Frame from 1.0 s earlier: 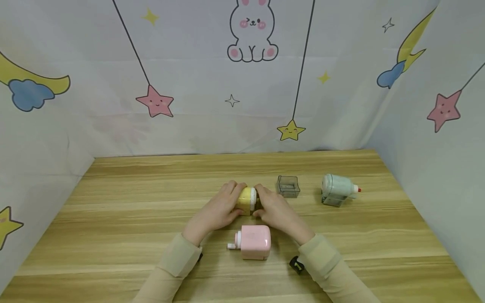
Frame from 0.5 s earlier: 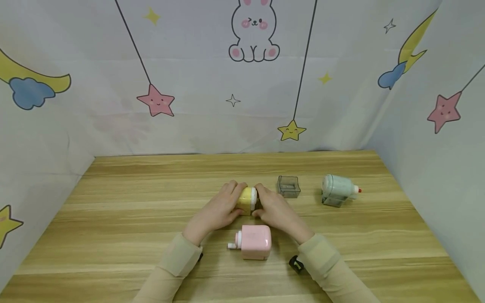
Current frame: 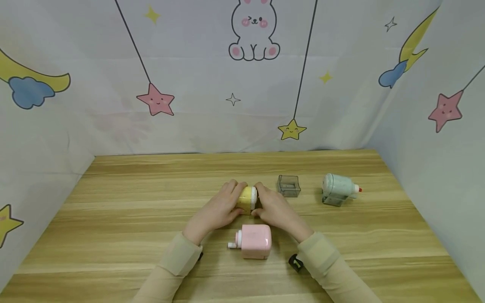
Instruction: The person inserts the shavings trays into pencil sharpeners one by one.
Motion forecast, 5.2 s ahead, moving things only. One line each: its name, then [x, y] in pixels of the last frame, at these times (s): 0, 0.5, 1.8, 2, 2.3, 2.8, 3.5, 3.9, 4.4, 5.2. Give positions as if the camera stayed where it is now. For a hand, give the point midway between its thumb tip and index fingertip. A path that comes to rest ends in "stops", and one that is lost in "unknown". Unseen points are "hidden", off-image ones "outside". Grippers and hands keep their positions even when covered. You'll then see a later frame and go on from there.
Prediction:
yellow pencil sharpener: [245, 199] [245, 198] [245, 198] [245, 198] [245, 198] [246, 197] [245, 198] [245, 198] [244, 199] [259, 200]
left hand: [242, 197] [242, 197] [242, 197] [242, 197] [243, 197] [243, 197] [242, 197] [241, 196] [239, 194] [257, 191]
right hand: [248, 200] [248, 200] [247, 201] [247, 201] [247, 201] [247, 200] [246, 201] [245, 201] [244, 199] [264, 194]

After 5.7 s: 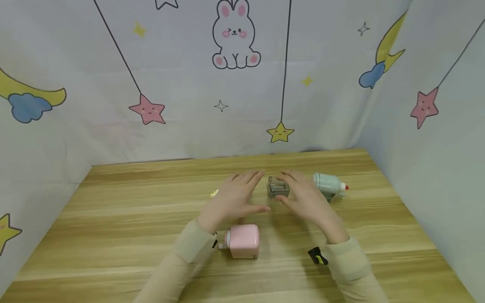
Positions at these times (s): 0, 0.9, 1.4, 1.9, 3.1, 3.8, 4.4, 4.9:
translucent gray shavings tray: [278, 188] [278, 188] [278, 188] [283, 189] [283, 193] [285, 195] [289, 197] [289, 198]
mint green pencil sharpener: [328, 185] [328, 185] [328, 185] [321, 184] [318, 190] [311, 192] [307, 191] [306, 191]
left hand: [262, 189] [280, 187] [278, 185] [280, 186] [277, 189] [279, 192] [283, 194] [283, 196]
right hand: [271, 186] [301, 180] [306, 178] [309, 180] [306, 187] [299, 189] stops

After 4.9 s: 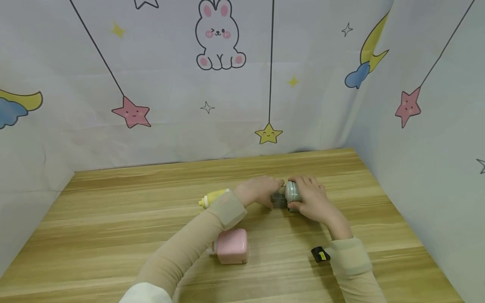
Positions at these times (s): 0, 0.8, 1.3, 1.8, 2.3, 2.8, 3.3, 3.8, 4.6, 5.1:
left hand: [272, 197] [273, 198] [273, 198] [274, 200] [272, 200] [277, 201] [281, 201] stops

